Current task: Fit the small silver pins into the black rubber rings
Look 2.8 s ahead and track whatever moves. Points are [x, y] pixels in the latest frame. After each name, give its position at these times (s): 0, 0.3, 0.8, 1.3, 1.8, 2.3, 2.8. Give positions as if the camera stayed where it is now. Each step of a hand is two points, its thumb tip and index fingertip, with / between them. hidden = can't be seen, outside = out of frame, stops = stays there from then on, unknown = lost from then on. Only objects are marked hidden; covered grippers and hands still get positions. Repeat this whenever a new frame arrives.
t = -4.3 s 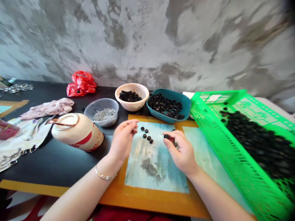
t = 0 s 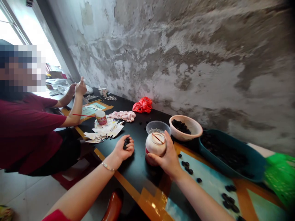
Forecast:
handful of black rubber rings: [126, 143] [130, 176] [186, 196] [196, 182] [192, 178] [202, 183] [210, 193]
left hand: [131, 136]/[129, 140] [136, 164]/[135, 167] [193, 182]/[201, 185] [204, 174]/[217, 180] [200, 170]/[206, 172] [206, 174]/[212, 176] [215, 182]/[221, 186]
right hand: [150, 154]/[165, 132] [163, 157]/[174, 138] [213, 191]/[209, 185] [223, 188]/[219, 182] [239, 192]/[235, 188] [233, 197]/[231, 187] [218, 207]/[212, 197]

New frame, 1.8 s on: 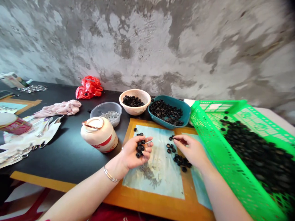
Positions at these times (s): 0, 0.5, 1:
handful of black rubber rings: [140, 148] [149, 148] [154, 153]
left hand: [146, 138]/[151, 137] [152, 139]/[155, 139] [158, 142]/[161, 144]
right hand: [174, 140]/[173, 138] [168, 148]/[167, 141] [158, 161]/[153, 156]

